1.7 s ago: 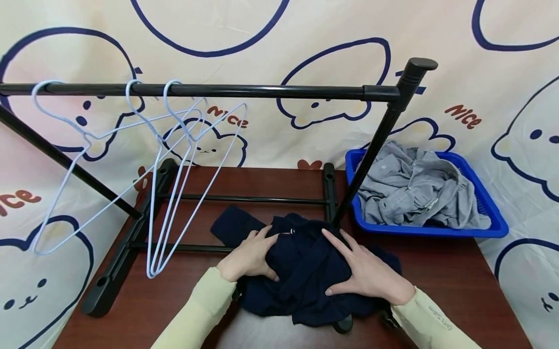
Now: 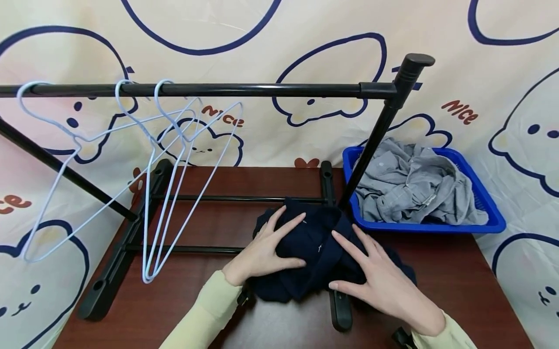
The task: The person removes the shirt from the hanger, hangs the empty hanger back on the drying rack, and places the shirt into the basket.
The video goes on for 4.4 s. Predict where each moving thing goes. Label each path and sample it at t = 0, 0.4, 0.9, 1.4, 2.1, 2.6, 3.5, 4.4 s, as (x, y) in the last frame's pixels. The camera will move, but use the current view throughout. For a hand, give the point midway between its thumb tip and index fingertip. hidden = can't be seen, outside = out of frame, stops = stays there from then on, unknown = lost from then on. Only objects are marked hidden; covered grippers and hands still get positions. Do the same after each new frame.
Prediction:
navy blue shirt: (314, 250) (311, 251) (315, 252) (358, 233) (459, 153) (434, 168) (411, 183) (411, 182)
left hand: (296, 238) (295, 247) (295, 242) (335, 230) (414, 168) (404, 173) (393, 198) (392, 198)
right hand: (328, 255) (321, 249) (336, 247) (379, 225) (489, 146) (462, 158) (417, 182) (419, 182)

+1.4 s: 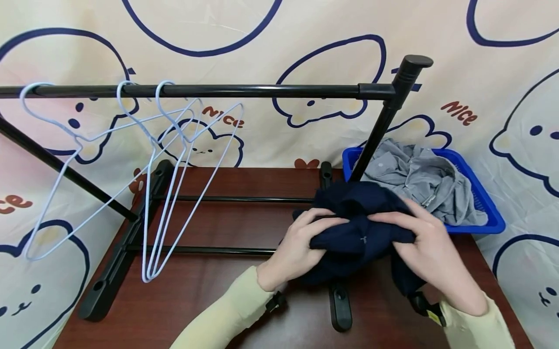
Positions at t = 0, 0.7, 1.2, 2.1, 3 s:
navy blue shirt: (356, 233) (457, 154) (433, 168) (410, 184) (410, 183)
left hand: (334, 231) (413, 169) (403, 174) (392, 199) (391, 198)
right hand: (378, 225) (487, 146) (461, 158) (417, 183) (419, 182)

